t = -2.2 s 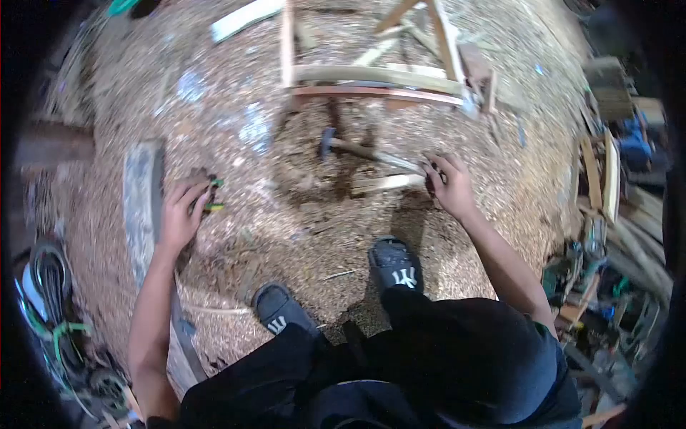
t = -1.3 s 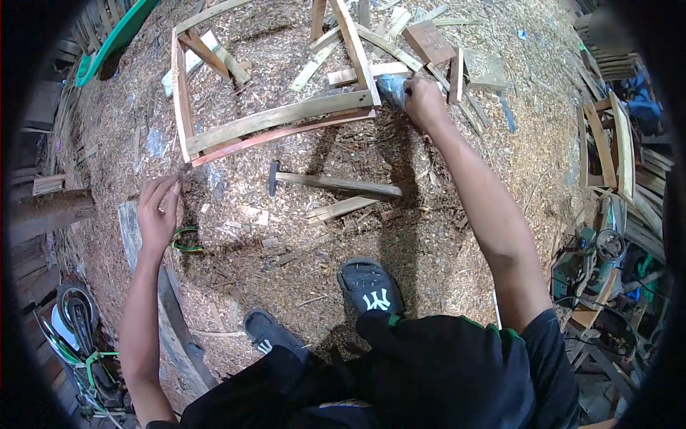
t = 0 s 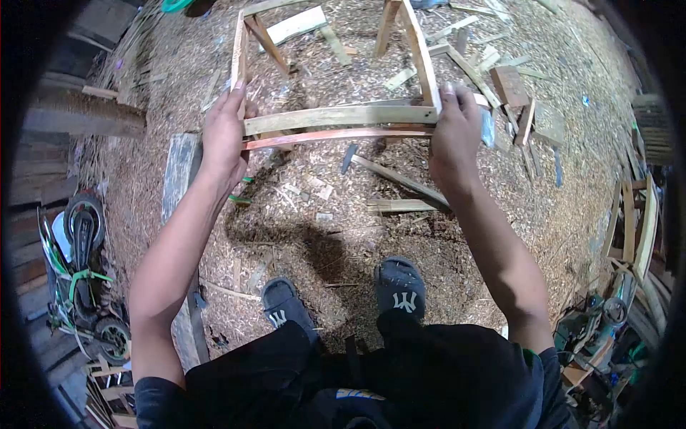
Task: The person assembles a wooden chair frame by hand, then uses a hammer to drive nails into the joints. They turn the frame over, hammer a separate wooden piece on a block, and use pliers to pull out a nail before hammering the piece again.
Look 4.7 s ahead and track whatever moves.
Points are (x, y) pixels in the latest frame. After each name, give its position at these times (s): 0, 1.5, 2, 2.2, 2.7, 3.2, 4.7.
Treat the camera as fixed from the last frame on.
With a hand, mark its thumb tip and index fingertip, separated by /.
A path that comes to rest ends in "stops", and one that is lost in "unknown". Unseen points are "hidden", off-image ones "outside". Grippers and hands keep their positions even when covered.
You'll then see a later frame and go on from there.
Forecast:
wooden chair frame: (337, 70) (289, 81) (295, 78) (296, 77) (296, 77) (292, 82) (296, 88)
left hand: (240, 87)/(256, 84) (339, 124)/(345, 97) (343, 116)/(346, 97) (344, 117)/(346, 95) (349, 115)/(348, 96) (346, 115)/(349, 91) (349, 121)/(352, 97)
right hand: (447, 85)/(433, 89) (405, 76)/(387, 81) (397, 83)/(388, 88) (396, 83)/(389, 89) (401, 82)/(398, 86) (386, 95)/(385, 81) (374, 109)/(384, 104)

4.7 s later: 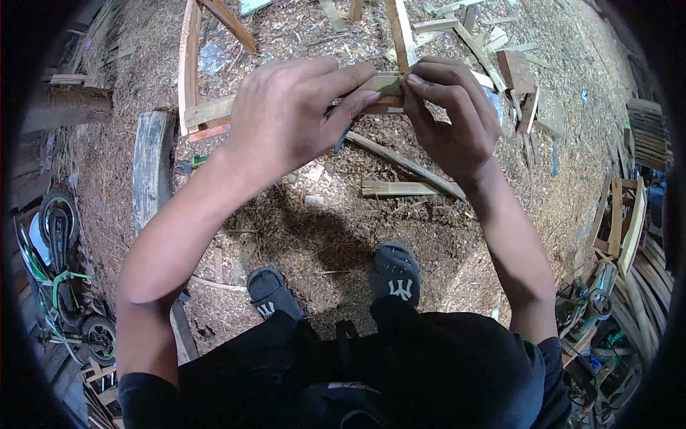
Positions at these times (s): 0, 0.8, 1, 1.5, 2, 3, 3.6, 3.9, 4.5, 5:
hammer with wooden handle: (397, 161) (397, 161) (397, 161) (397, 161) (397, 161) (516, 132) (493, 123) (490, 123) (488, 123) (528, 113)
left hand: (363, 98)/(370, 69) (367, 93)/(375, 66) (362, 93)/(370, 68) (360, 92)/(372, 68) (364, 88)/(368, 61) (392, 90)/(406, 74) (381, 90)/(399, 79) (383, 91)/(400, 82) (379, 92)/(395, 86) (381, 92)/(390, 76)
right hand: (399, 86)/(416, 83) (403, 86)/(413, 75) (404, 85)/(409, 67) (408, 87)/(408, 76) (448, 104)/(468, 73) (525, 218)/(531, 177) (531, 210)/(536, 164) (539, 208)/(542, 162) (536, 209)/(527, 161) (542, 201)/(547, 153)

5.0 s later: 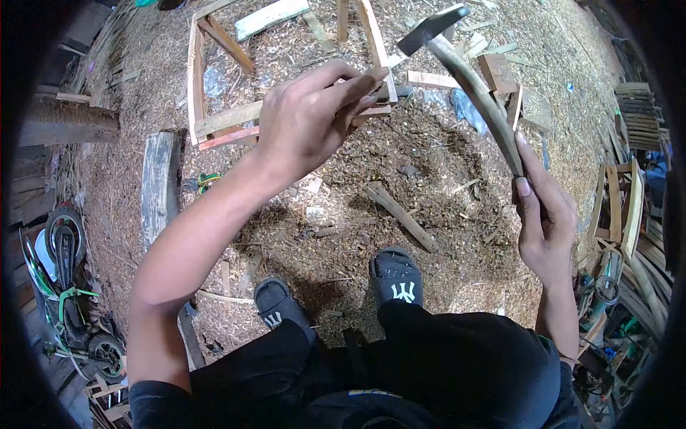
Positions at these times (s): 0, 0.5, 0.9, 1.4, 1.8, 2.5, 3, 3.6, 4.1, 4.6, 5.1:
hammer with wooden handle: (482, 99) (454, 114) (469, 106) (478, 104) (459, 115) (491, 93) (474, 103) (454, 112) (488, 82) (476, 89) (447, 111)
left hand: (363, 103)/(370, 88) (360, 101)/(371, 91) (357, 100)/(370, 92) (360, 99)/(374, 86) (363, 100)/(369, 86) (361, 100)/(366, 89) (356, 100)/(365, 91) (362, 103)/(366, 87) (360, 103)/(362, 87) (356, 106)/(346, 80) (370, 98)/(351, 82)
right hand: (521, 183)/(516, 136) (513, 188)/(500, 145) (520, 187)/(519, 140) (516, 192)/(515, 148) (512, 194)/(503, 150) (523, 179)/(516, 131) (514, 174)/(505, 138) (512, 176)/(497, 137) (531, 165)/(521, 119) (528, 170)/(518, 126) (517, 175)/(497, 137)

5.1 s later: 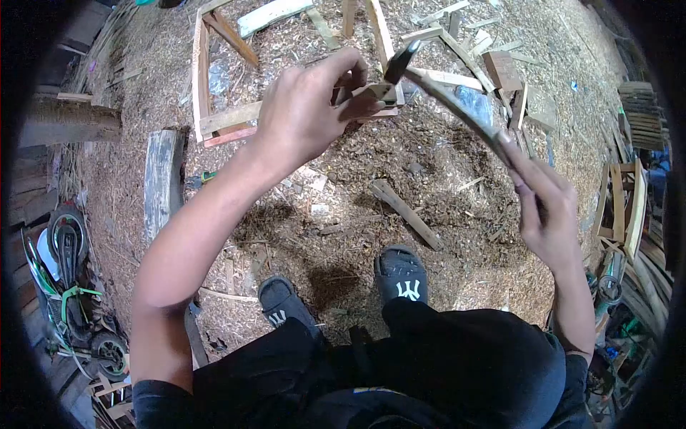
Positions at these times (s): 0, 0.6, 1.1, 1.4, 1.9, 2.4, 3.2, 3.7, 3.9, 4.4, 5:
wooden chair frame: (294, 61) (293, 65) (294, 64) (294, 62) (290, 62) (280, 48) (271, 35) (289, 164) (296, 175) (296, 154) (295, 134)
hammer with wooden handle: (456, 109) (460, 109) (455, 114) (463, 111) (460, 129) (384, 185) stops
left hand: (378, 95)/(359, 79) (364, 107)/(355, 84) (369, 102)/(356, 78) (368, 107)/(352, 82) (352, 100)/(346, 84) (232, 59)/(229, 46) (202, 84)/(190, 68) (240, 188)/(238, 147) (241, 168)/(234, 148) (250, 164)/(234, 137) (242, 144)/(248, 145)
right hand: (525, 175)/(506, 136) (525, 171)/(509, 125) (518, 181)/(497, 141) (522, 180)/(505, 140) (506, 186)/(495, 149) (487, 139)/(480, 129) (372, 61)/(384, 7) (391, 123)/(364, 112) (373, 153)/(346, 133) (361, 153)/(359, 130) (349, 133)/(349, 120)

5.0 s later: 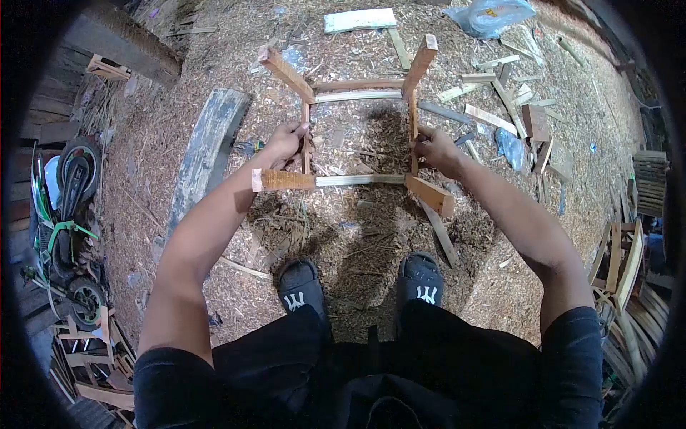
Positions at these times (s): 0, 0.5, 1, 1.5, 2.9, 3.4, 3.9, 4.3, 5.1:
wooden chair frame: (359, 132) (361, 127) (361, 127) (360, 127) (362, 123) (368, 78) (360, 73) stops
left hand: (308, 126)/(311, 129) (312, 118)/(316, 128) (308, 120)/(314, 130) (308, 123)/(315, 131) (309, 125)/(314, 125) (292, 92)/(308, 97) (291, 98)/(298, 107) (307, 147)/(298, 159) (370, 150)/(353, 157)
right hand: (409, 143)/(409, 133) (410, 135)/(409, 129) (428, 166)/(422, 138) (417, 185)/(420, 153) (427, 175)/(419, 162) (445, 75)/(439, 81) (474, 71)/(455, 87) (480, 176)/(480, 195) (506, 195)/(503, 200)

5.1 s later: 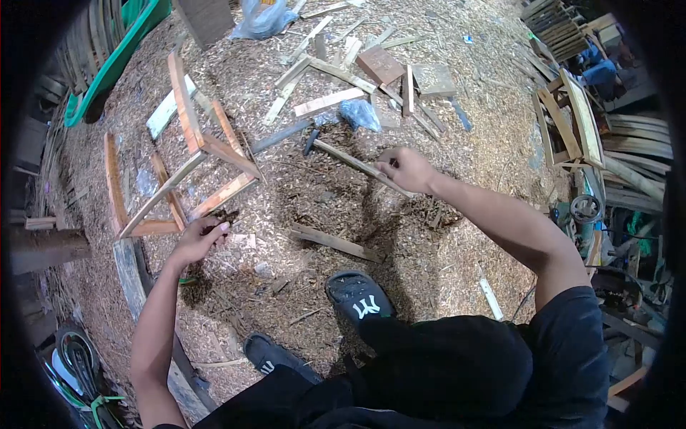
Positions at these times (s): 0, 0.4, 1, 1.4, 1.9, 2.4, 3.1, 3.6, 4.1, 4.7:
long wooden slat: (431, 116) (431, 116) (423, 110) (440, 104) (443, 126) (443, 126) hidden hidden hidden hidden
thin wooden strip: (413, 116) (413, 116) (413, 116) (413, 116) (404, 110) (348, 123) (356, 125) (356, 125) (356, 125) hidden
left hand: (226, 226)/(223, 237) (221, 230)/(218, 240) (214, 241)/(214, 247) (219, 235)/(217, 243) (216, 236)/(214, 244) (213, 241)/(212, 244) (155, 266)/(158, 271) (144, 277)/(149, 286) (144, 267)/(144, 263) (143, 240)/(133, 228)
right hand: (377, 167)/(382, 171) (421, 129)/(429, 118) (428, 128)/(431, 126) (461, 131)/(464, 128) (397, 149)/(425, 125) (369, 134)/(399, 133) (400, 109)/(416, 117) (397, 105)/(402, 108) (401, 105)/(401, 89) (307, 124)/(304, 89)

